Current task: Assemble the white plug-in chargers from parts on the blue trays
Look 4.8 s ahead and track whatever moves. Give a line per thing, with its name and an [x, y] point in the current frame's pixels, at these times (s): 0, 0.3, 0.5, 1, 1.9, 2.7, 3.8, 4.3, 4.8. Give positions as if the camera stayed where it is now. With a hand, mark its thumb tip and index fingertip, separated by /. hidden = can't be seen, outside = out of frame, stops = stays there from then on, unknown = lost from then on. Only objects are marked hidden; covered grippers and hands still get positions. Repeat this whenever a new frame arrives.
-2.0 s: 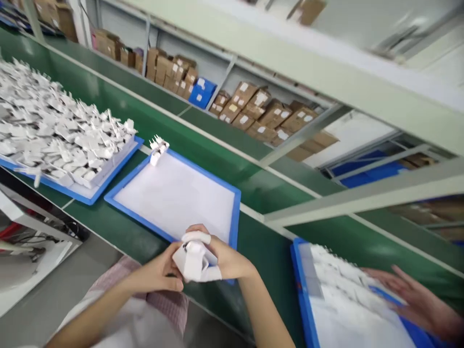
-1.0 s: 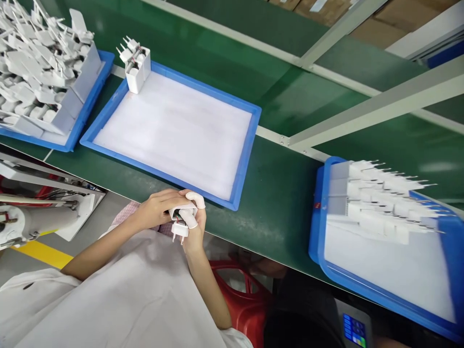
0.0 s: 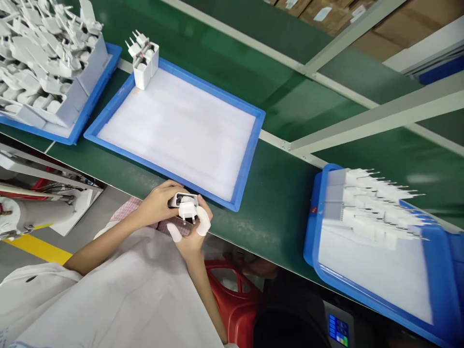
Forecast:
white plug-in charger: [186, 205] [183, 204] [181, 203] [180, 207] [180, 207] [184, 207] hidden [190, 208] [205, 214]
left hand: [182, 206]/[189, 195] [178, 209]/[185, 202] [179, 211]/[182, 205] [180, 212]/[187, 204] [182, 211]/[188, 205] [183, 196]/[187, 202] unknown
right hand: [174, 220]/[199, 205] [186, 208]/[190, 204] [185, 210]/[183, 206] [189, 218]/[181, 199] [188, 216]/[177, 202] [192, 206]/[194, 202] unknown

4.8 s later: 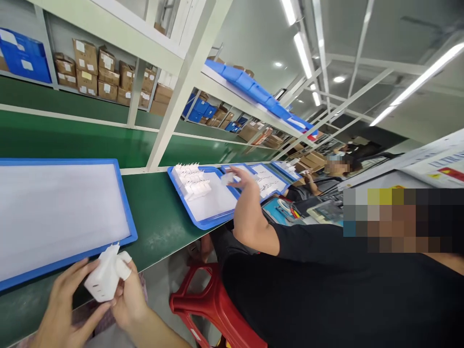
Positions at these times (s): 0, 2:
white plug-in charger: [104, 276] [215, 186]
right hand: [116, 259]/[115, 261] [213, 186]/[214, 185]

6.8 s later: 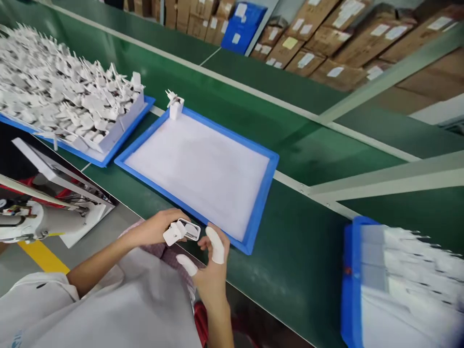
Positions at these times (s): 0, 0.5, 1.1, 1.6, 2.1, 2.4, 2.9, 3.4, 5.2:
white plug-in charger: [183, 231] [187, 237] [184, 237] [191, 230] [189, 229] [186, 225] [185, 227] [187, 229] [193, 235]
left hand: [186, 236]/[190, 226] [179, 230]/[186, 232] [184, 235]/[188, 229] [185, 237]/[189, 222] [182, 231]/[184, 229] [183, 233]/[182, 215] [186, 234]/[191, 223] [184, 234]/[192, 224] unknown
right hand: [181, 249]/[204, 226] [179, 234]/[198, 217] [173, 237]/[200, 218] [189, 233]/[201, 221] [183, 238]/[196, 230] [193, 234]/[195, 226] [197, 238]/[185, 223] [192, 240]/[186, 231] [183, 243]/[195, 235]

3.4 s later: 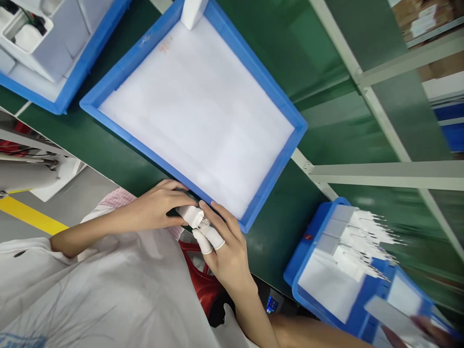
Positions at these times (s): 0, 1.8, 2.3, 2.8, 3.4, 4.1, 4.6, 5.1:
white plug-in charger: [193, 216] [194, 213] [240, 257] [292, 309] [354, 284] hidden hidden hidden
white plug-in charger: [194, 12] [194, 12] [194, 12] [194, 12] [194, 12] [194, 12] [194, 12] [198, 44]
right hand: [199, 229]/[194, 221] [182, 222]/[196, 213] [252, 240]/[242, 234] unknown

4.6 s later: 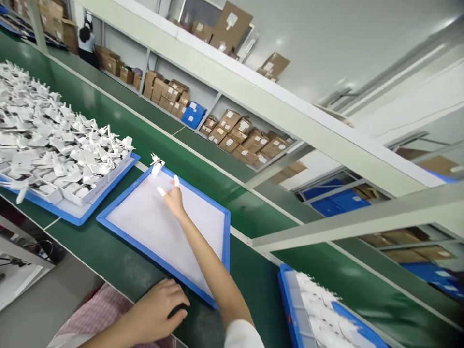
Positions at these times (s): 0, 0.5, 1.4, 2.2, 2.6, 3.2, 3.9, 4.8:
white plug-in charger: [157, 166] [165, 186] [181, 321] [179, 318] [177, 319] [176, 313] [183, 314] [184, 307]
left hand: [182, 310]/[188, 310] [171, 280]/[179, 270] [178, 312]/[190, 299] [174, 314]/[189, 298] [174, 312]/[184, 300] [173, 307]/[182, 295] [175, 310]/[183, 300] [177, 317]/[176, 311]
right hand: [159, 188]/[174, 176] [167, 189]/[168, 178] [185, 313]/[191, 308] [192, 314]/[196, 305] [187, 312]/[192, 309] unknown

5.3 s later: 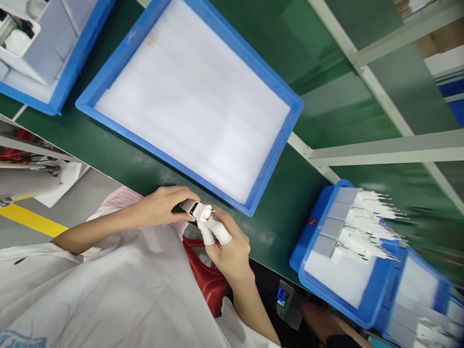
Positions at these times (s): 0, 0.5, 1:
left hand: [195, 217]/[198, 202] [192, 218]/[200, 204] [202, 203]/[201, 208]

